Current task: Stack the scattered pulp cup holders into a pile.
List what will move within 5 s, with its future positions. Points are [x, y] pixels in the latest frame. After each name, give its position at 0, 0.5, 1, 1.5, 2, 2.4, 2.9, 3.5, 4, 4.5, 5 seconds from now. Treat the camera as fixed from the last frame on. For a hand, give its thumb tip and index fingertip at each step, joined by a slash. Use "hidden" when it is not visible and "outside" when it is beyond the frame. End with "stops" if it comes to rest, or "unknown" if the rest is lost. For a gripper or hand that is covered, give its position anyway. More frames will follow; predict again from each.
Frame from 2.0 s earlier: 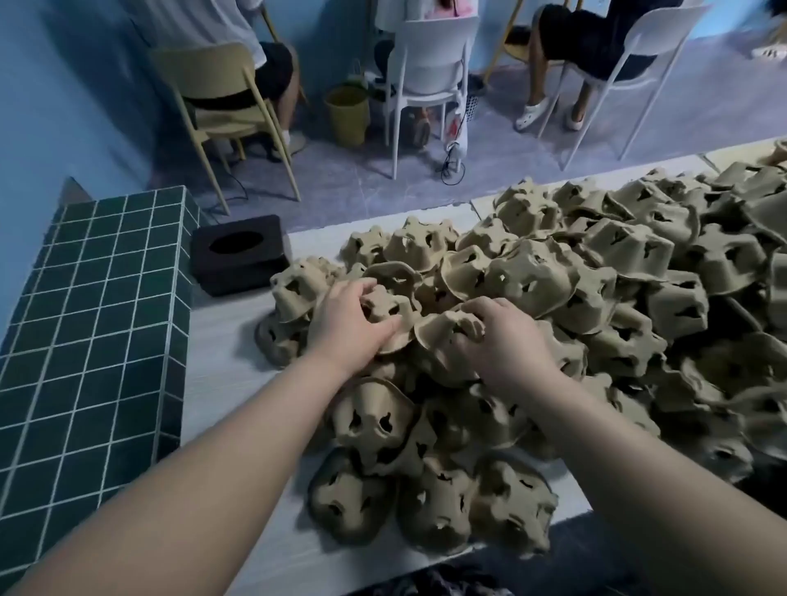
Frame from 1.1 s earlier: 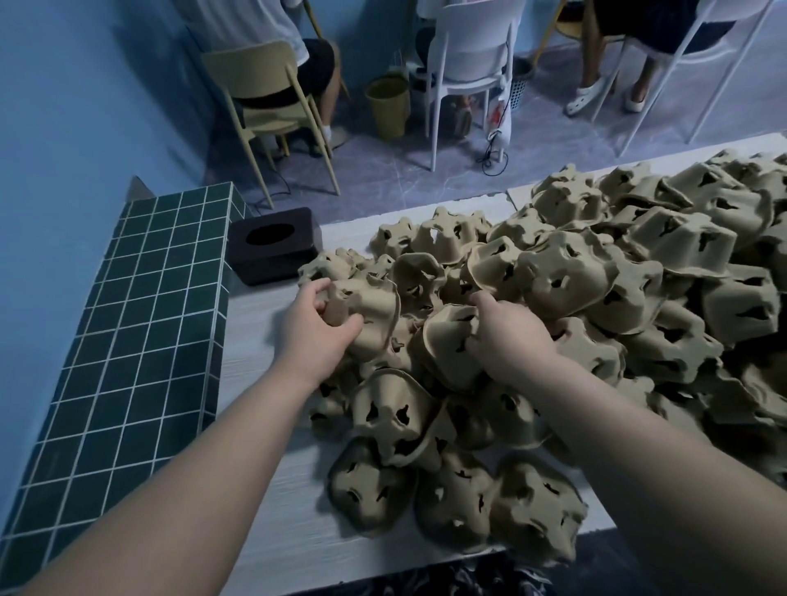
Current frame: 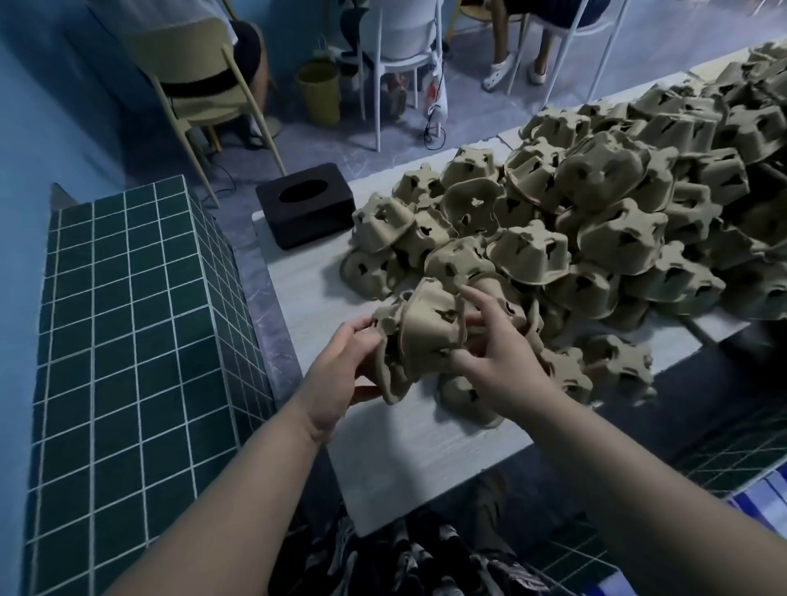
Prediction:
brown pulp cup holder: [387, 350] [385, 364] [386, 382] [381, 383] [376, 400] [401, 408] [392, 408] [378, 413] [405, 410] [400, 405] [415, 409]
brown pulp cup holder: [430, 327] [449, 345] [425, 354] [433, 371] [423, 393] [417, 403] [395, 405] [380, 411] [406, 407] [401, 403] hidden
brown pulp cup holder: [467, 399] [467, 399] [467, 399] [467, 399] [467, 399] [467, 399] [465, 384] [458, 390] [481, 401] [488, 378] [422, 396]
left hand: [384, 335]/[394, 323] [385, 354]/[373, 335] [407, 377]/[387, 349] [388, 360]/[382, 357] [373, 362]/[395, 369] [401, 390]/[389, 374] [383, 415]/[379, 385] [360, 413]/[369, 405] [385, 401]/[395, 405] [381, 399]/[378, 389] [393, 385]/[396, 377]
right hand: [447, 350]/[453, 284] [458, 345]/[459, 309] [457, 361]/[443, 346] [458, 356]/[446, 351] [443, 385]/[450, 353] [444, 393]/[442, 377] [478, 400]/[486, 359] [474, 407]/[481, 378] [498, 386]/[515, 368] [518, 383]/[522, 371] [457, 399]/[462, 377]

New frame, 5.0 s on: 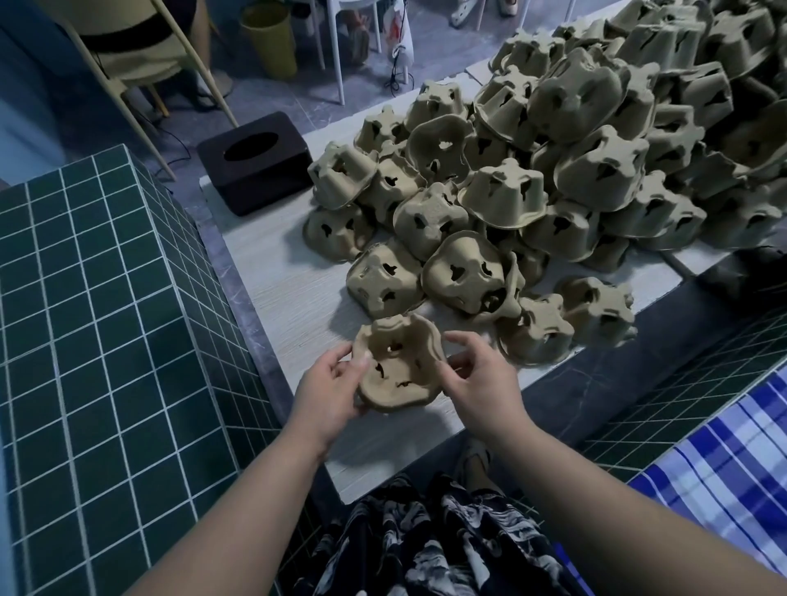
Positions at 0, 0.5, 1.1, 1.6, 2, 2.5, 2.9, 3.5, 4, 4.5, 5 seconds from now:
brown pulp cup holder: [391, 374] [425, 367] [432, 365] [425, 372] [406, 381] [399, 380] [375, 386] [384, 397] [391, 382] [454, 381] [509, 362]
brown pulp cup holder: [400, 359] [432, 359] [446, 360] [436, 371] [413, 385] [405, 383] hidden hidden hidden hidden hidden
brown pulp cup holder: [535, 327] [538, 324] [534, 356] [525, 353] [460, 341] [457, 342] [430, 385] [395, 363] [392, 379] [462, 378] [528, 358]
left hand: [366, 351]/[369, 343] [400, 365]/[394, 335] [408, 366]/[401, 336] [402, 373]/[394, 342] [392, 374]/[383, 348] [388, 383]/[375, 347] [375, 391]/[369, 353] [361, 390]/[357, 363] [368, 376]/[361, 355] [453, 415]/[415, 335] [498, 387]/[466, 311]
right hand: [435, 359]/[438, 335] [531, 329]/[560, 306] [538, 369]/[547, 351] [539, 377]/[541, 357] [511, 336]/[482, 349] [489, 343]/[488, 330] [441, 346]/[452, 330] [436, 374]/[430, 391] [427, 361]/[428, 377] [487, 373]/[488, 356] [598, 331]/[622, 302]

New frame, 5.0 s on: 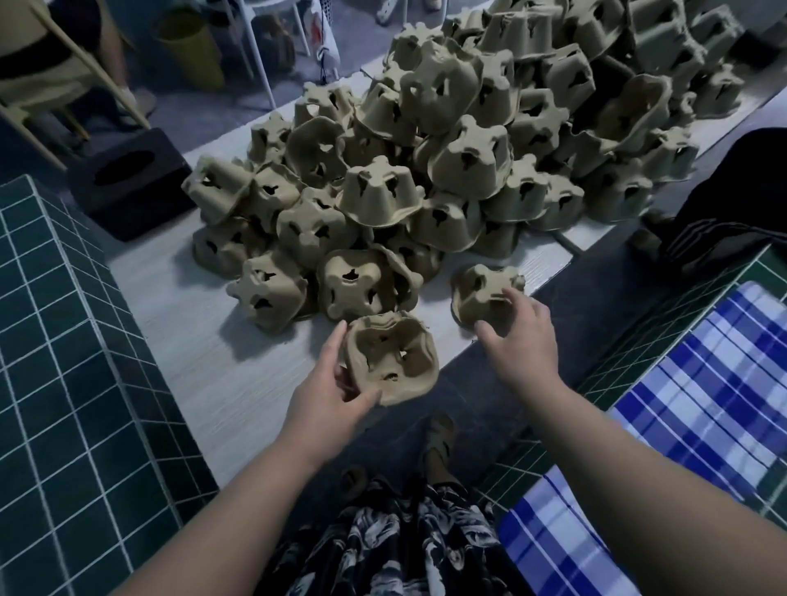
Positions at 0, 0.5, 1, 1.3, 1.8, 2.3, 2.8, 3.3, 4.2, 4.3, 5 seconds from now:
brown pulp cup holder: [391, 361] [383, 358] [380, 359] [376, 361] [375, 361] [374, 362] [356, 376] [319, 405] [315, 407] [309, 411] [242, 407]
brown pulp cup holder: [392, 358] [384, 355] [381, 357] [377, 358] [376, 359] [375, 360] [356, 373] hidden hidden hidden hidden
brown pulp cup holder: [487, 296] [466, 308] [455, 309] [451, 305] [462, 284] [445, 309] [412, 319] [354, 362] [321, 395] [315, 400] [250, 400]
brown pulp cup holder: [355, 284] [355, 284] [355, 284] [355, 284] [355, 284] [355, 284] [355, 284] [355, 284] [355, 284] [355, 284] [312, 342]
left hand: [381, 388]/[344, 315] [371, 382]/[337, 313] [369, 383]/[335, 315] [365, 385]/[333, 317] [364, 386]/[332, 322] [362, 388]/[330, 323] [351, 395]/[315, 333] [307, 410]/[284, 356] [296, 424]/[268, 377] [289, 430]/[262, 385] [220, 426]/[189, 391]
right hand: [481, 318]/[505, 286] [479, 314]/[490, 302] [482, 325]/[493, 304] [450, 325]/[473, 271] [469, 310]/[492, 287] [461, 303]/[467, 341] [421, 346]/[428, 337] [379, 348]/[380, 375] [348, 385]/[337, 370] [339, 387]/[332, 368] [315, 343]/[311, 303]

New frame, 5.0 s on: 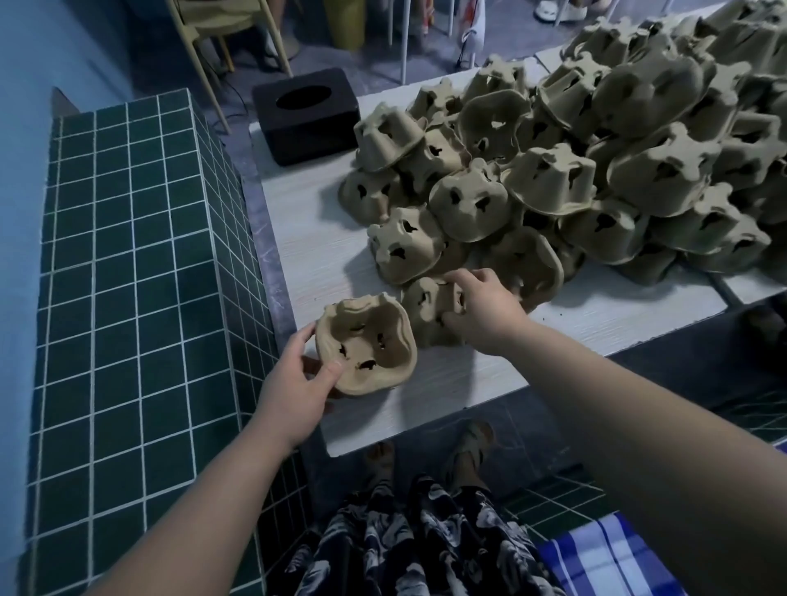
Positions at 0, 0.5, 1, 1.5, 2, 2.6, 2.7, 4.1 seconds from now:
brown pulp cup holder: [366, 347] [365, 347] [365, 347] [372, 354] [395, 340] [431, 323] [431, 322] [463, 312]
brown pulp cup holder: [432, 308] [447, 303] [447, 321] [408, 297] [397, 330] [419, 326] [418, 325] hidden
brown pulp cup holder: [526, 264] [526, 264] [526, 264] [526, 264] [526, 264] [509, 282] [508, 294] [461, 313]
left hand: [344, 357]/[326, 316] [344, 357]/[325, 318] [342, 360]/[324, 316] [352, 338]/[342, 312] [372, 344]/[358, 302] [404, 329]/[390, 290] [403, 328]/[390, 289] [440, 313]/[427, 294]
right hand: [443, 309]/[445, 271] [463, 332]/[460, 326] [482, 302]/[494, 289] [447, 302]/[448, 287] [435, 328]/[432, 319] [556, 284]/[559, 271] [555, 296]/[560, 281] [502, 296]/[517, 282]

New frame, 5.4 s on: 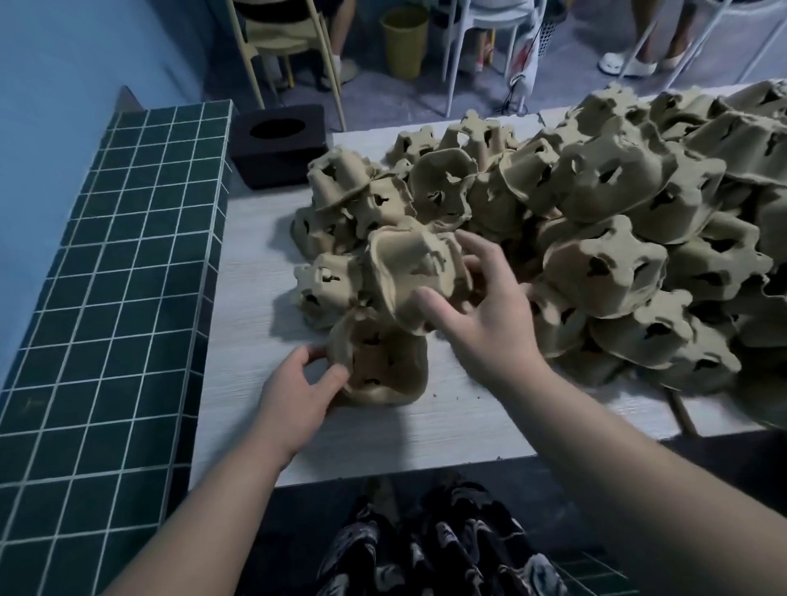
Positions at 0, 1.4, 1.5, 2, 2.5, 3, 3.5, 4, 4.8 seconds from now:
brown pulp cup holder: [379, 359] [360, 411] [363, 409] [377, 429] [347, 412] [340, 390] [343, 397] [346, 404] [341, 408]
brown pulp cup holder: [418, 273] [351, 359] [354, 358] hidden hidden hidden hidden hidden hidden
brown pulp cup holder: hidden [425, 409] [431, 395] [390, 365] [357, 385] [349, 381] [353, 388] [358, 398] hidden
brown pulp cup holder: [476, 251] [476, 251] [476, 251] [476, 251] [476, 251] [404, 263] [401, 278] [393, 344] [366, 373]
left hand: [348, 359]/[341, 348] [331, 406]/[325, 349] [333, 402]/[331, 351] [343, 407]/[344, 362] [375, 436]/[316, 346] [352, 403]/[308, 344] [355, 409]/[312, 352] [363, 413]/[319, 353] [366, 417]/[319, 352]
right hand: [414, 292]/[452, 233] [456, 397]/[450, 398] [463, 389]/[457, 392] [430, 359]/[427, 347] [381, 375]/[384, 355] [417, 290]/[420, 323] [433, 299]/[425, 319] [407, 379]/[402, 355] [391, 402]/[376, 383]

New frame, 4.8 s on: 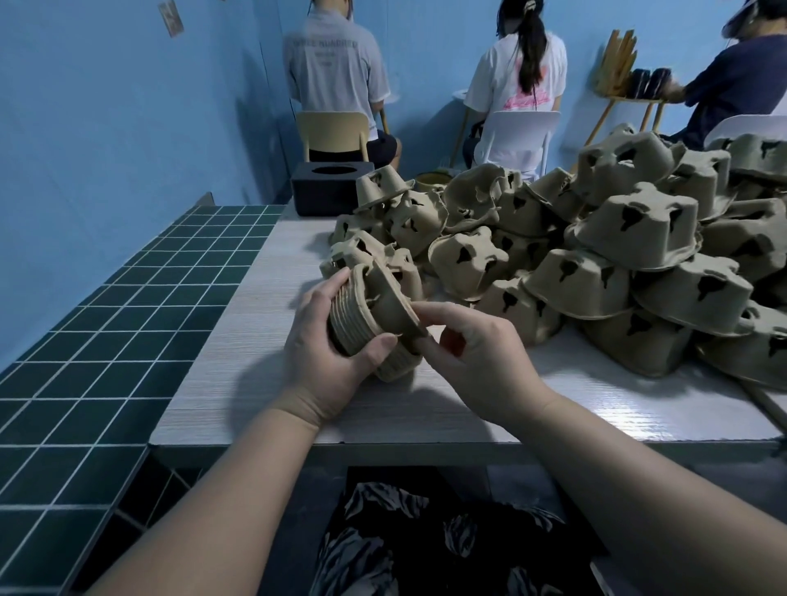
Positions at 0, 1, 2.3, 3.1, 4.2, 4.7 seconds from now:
brown pulp cup holder: [363, 329] [306, 315] [313, 325] [314, 326] [314, 323] [324, 321]
brown pulp cup holder: [393, 301] [318, 298] [322, 307] [324, 307] hidden hidden
brown pulp cup holder: [354, 252] [356, 264] [384, 298] [385, 293] [339, 303] [340, 308]
brown pulp cup holder: [408, 284] [408, 284] [408, 284] [408, 284] [408, 284] [395, 298]
left hand: [391, 333]/[350, 268] [326, 324]/[273, 269] [336, 335]/[292, 272] [337, 332]/[294, 274] [337, 332]/[292, 274] [352, 328]/[316, 258]
right hand: [418, 337]/[405, 308] [389, 286]/[375, 257] [394, 276]/[395, 255] [383, 348]/[375, 321] [367, 334]/[352, 319] [381, 313]/[380, 299]

